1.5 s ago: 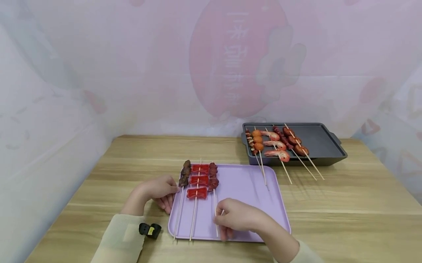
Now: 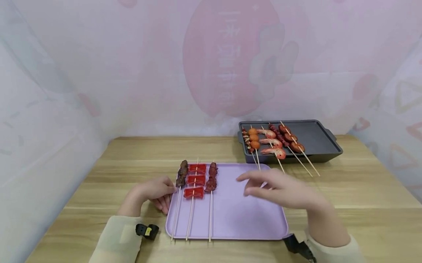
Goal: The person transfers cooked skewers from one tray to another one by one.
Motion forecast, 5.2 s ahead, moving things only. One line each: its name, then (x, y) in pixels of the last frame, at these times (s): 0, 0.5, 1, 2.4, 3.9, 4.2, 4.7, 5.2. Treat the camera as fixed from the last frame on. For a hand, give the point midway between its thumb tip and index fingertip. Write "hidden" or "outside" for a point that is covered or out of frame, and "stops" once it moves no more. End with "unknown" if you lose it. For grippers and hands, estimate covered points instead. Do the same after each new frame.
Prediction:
mushroom skewer: (296, 145) (296, 145) (296, 145) (296, 145) (299, 145) (300, 146) (302, 143) (300, 133)
right hand: (237, 187) (289, 151) (308, 154) (303, 171) (301, 165) (300, 164) (307, 159) (301, 153)

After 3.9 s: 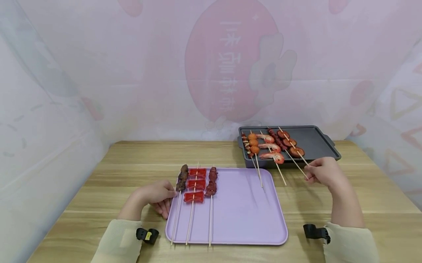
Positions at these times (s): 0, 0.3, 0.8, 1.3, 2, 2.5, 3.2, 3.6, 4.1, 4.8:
mushroom skewer: (296, 150) (297, 151) (299, 148) (297, 138) (290, 131) (270, 133) (239, 153) (235, 169) (236, 187) (229, 198)
right hand: (299, 169) (298, 168) (305, 163) (299, 157) (290, 152) (273, 155) (243, 176) (239, 192) (240, 209) (223, 228)

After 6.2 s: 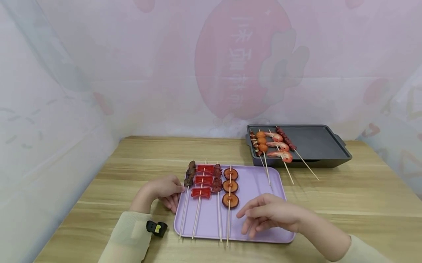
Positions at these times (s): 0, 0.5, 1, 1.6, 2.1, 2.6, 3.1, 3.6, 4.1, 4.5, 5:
thin red meat skewer: (292, 146) (292, 146) (292, 146) (292, 146) (291, 145) (291, 145) (295, 142) (301, 136) (303, 130) (302, 128) (295, 126)
right hand: (235, 214) (256, 176) (320, 153) (315, 166) (299, 170) (293, 171) (296, 168) (300, 163) (303, 160) (302, 159) (297, 160)

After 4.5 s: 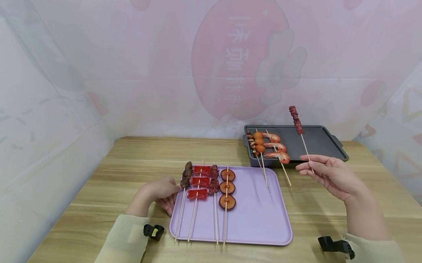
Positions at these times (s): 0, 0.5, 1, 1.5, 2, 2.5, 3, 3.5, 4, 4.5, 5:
thin red meat skewer: (300, 129) (293, 127) (284, 129) (273, 134) (256, 139) (243, 152) (245, 159) (243, 171) (249, 180) (249, 191) (241, 195)
right hand: (299, 160) (295, 161) (287, 164) (280, 169) (266, 176) (253, 185) (252, 190) (255, 200) (264, 214) (261, 228) (243, 235)

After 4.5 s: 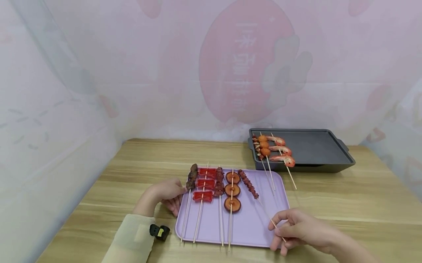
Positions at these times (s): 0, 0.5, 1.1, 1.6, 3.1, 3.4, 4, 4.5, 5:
thin red meat skewer: (255, 194) (247, 197) stops
shrimp skewer: (285, 160) (285, 160) (285, 160) (285, 160) (284, 158) (285, 157) (290, 153) (290, 148) (281, 149)
right hand: (266, 231) (248, 237) (281, 187) (305, 165) (281, 173) (282, 173) (284, 170) (284, 167) (277, 170)

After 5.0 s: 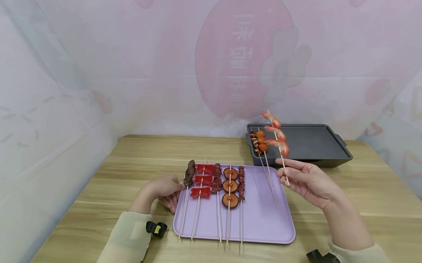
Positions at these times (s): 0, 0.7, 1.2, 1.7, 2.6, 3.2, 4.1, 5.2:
shrimp skewer: (279, 145) (259, 155) (249, 164) (247, 169) (262, 190) (265, 198) (254, 204) (254, 204)
right hand: (275, 166) (258, 178) (247, 186) (246, 190) (264, 212) (267, 222) (266, 204) (261, 171)

